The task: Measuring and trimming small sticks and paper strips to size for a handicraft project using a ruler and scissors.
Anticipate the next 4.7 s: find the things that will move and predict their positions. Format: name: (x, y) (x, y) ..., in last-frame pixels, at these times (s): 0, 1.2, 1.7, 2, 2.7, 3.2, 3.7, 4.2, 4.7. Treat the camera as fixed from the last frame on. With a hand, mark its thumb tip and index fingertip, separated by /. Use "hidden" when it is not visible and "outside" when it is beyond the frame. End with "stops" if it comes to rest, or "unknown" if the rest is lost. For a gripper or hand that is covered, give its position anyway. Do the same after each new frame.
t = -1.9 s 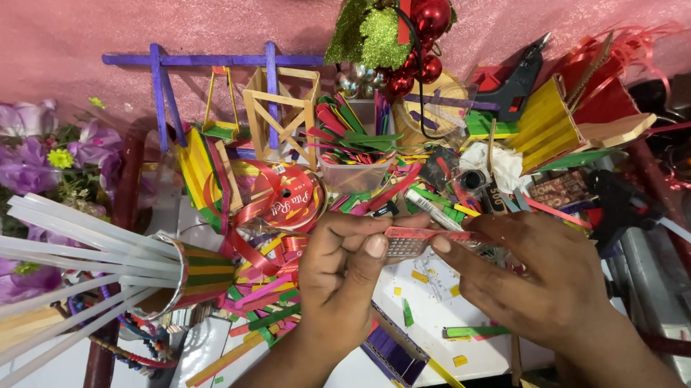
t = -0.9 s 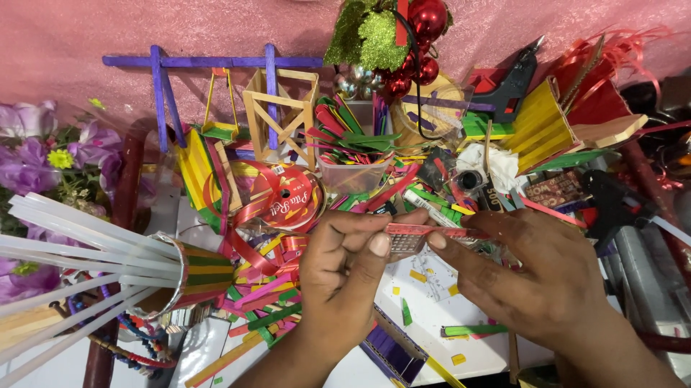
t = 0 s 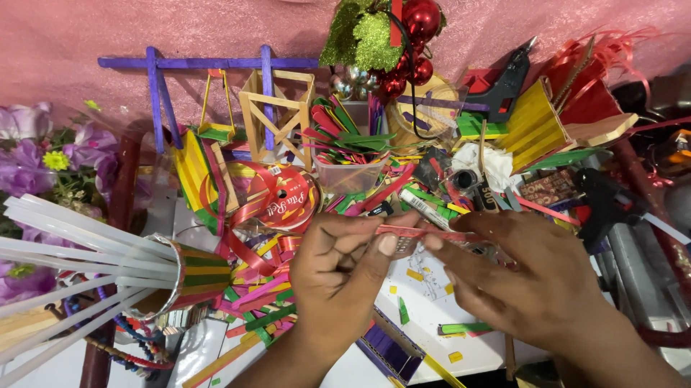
left hand: (391, 245)/(375, 233) (381, 241)/(365, 237) (379, 242)/(362, 238) (380, 241)/(362, 237) (375, 242)/(358, 241) (379, 243)/(360, 236) (382, 247)/(366, 236) (382, 244)/(375, 227) (375, 242)/(368, 231)
right hand: (453, 263)/(435, 243) (477, 253)/(462, 236) (474, 249)/(463, 236) (473, 249)/(461, 238) (477, 253)/(452, 235) (480, 254)/(454, 236) (480, 258)/(459, 237) (477, 258)/(459, 239) (475, 260)/(453, 239)

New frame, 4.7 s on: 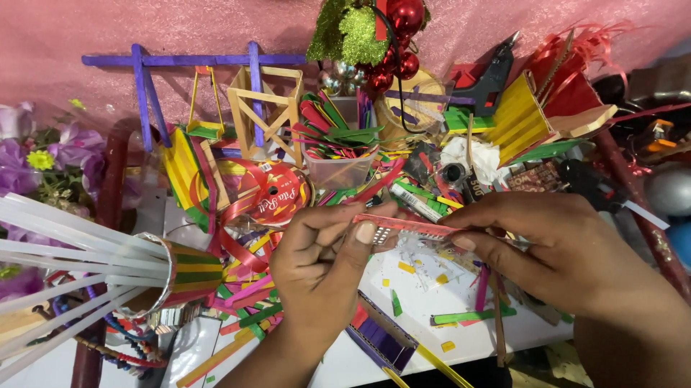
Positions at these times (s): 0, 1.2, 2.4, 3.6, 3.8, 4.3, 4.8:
red craft stick: (410, 225) (420, 227) (370, 203) (394, 211) stops
clear plastic ruler: (443, 240) (465, 246) (413, 218) (429, 226) (423, 228) (420, 230) (418, 229)
clear pen with black grip: hidden hidden hidden (581, 179) (543, 179) (522, 177) (518, 178)
left hand: (365, 231)/(357, 220) (363, 229)/(357, 222) (302, 208)/(280, 211) (344, 221)/(326, 206) (347, 221)/(334, 211) (351, 225)/(341, 214) (351, 226)/(341, 211)
right hand: (463, 247)/(441, 227) (605, 222)/(609, 180) (481, 232)/(511, 245) (513, 178)/(499, 171) (462, 198)/(442, 181) (445, 210)/(426, 199) (442, 209)/(422, 199)

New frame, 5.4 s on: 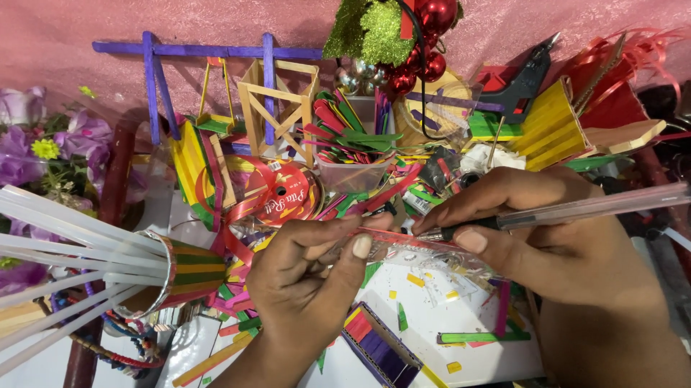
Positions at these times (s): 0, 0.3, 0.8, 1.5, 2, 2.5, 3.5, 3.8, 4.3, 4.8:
clear pen with black grip: (556, 213) (559, 235) (558, 253) (554, 247) (554, 247) (561, 261) (556, 248) (557, 250) (560, 246) (561, 244)
right hand: (460, 238)/(441, 223) (455, 249)/(433, 228) (459, 250)/(440, 221) (453, 251)/(433, 225) (453, 252)/(432, 224) (444, 256)/(425, 227) (446, 254)/(429, 225) (439, 253)/(429, 232) (447, 255)/(432, 226) (453, 254)/(435, 228)

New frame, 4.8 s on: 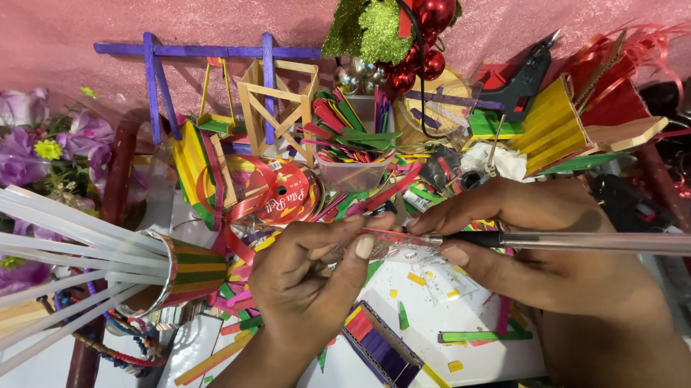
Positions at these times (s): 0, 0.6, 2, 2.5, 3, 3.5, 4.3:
red craft stick: (402, 236) (414, 250) (406, 232) (405, 232) (400, 232) stops
clear plastic ruler: (430, 254) (441, 273) (431, 249) (429, 249) (426, 249) stops
clear pen with black grip: (559, 241) (556, 219) (567, 234) (558, 230) (553, 235) (553, 241) (554, 261)
left hand: (367, 248)/(358, 234) (369, 252)/(359, 236) (353, 241)/(341, 231) (360, 242)/(348, 232) stops
right hand: (451, 252)/(433, 226) (443, 255)/(433, 234) (461, 217)/(422, 191) (458, 245)/(439, 222) (447, 249)/(428, 223) (442, 251)/(425, 231) (448, 253)/(426, 235)

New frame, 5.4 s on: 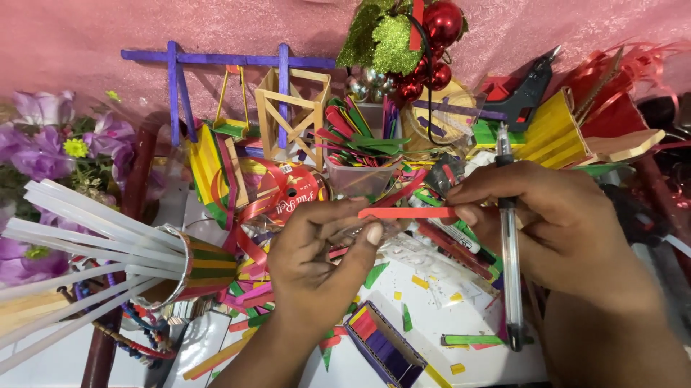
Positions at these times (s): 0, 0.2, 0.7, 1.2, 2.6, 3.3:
red craft stick: (410, 212) (416, 210) (403, 216) (428, 234) (444, 252) (444, 254)
clear plastic ruler: (416, 254) (415, 256) (390, 264) (403, 279) (438, 283) (438, 283)
clear pen with black grip: (509, 237) (508, 231) (493, 232) (567, 245) (453, 314) (453, 314)
black-handled scissors: hidden hidden hidden (554, 288) (554, 288) (580, 316)
left hand: (375, 235)/(356, 216) (378, 231)/(365, 211) (386, 236)/(375, 210) (397, 253)/(396, 236) (414, 269)/(408, 255) (415, 271)/(410, 257)
right hand: (469, 211)/(455, 196) (471, 208)/(459, 190) (467, 209)/(448, 197) (524, 208)/(524, 182) (564, 311)/(561, 280) (566, 331)/(581, 270)

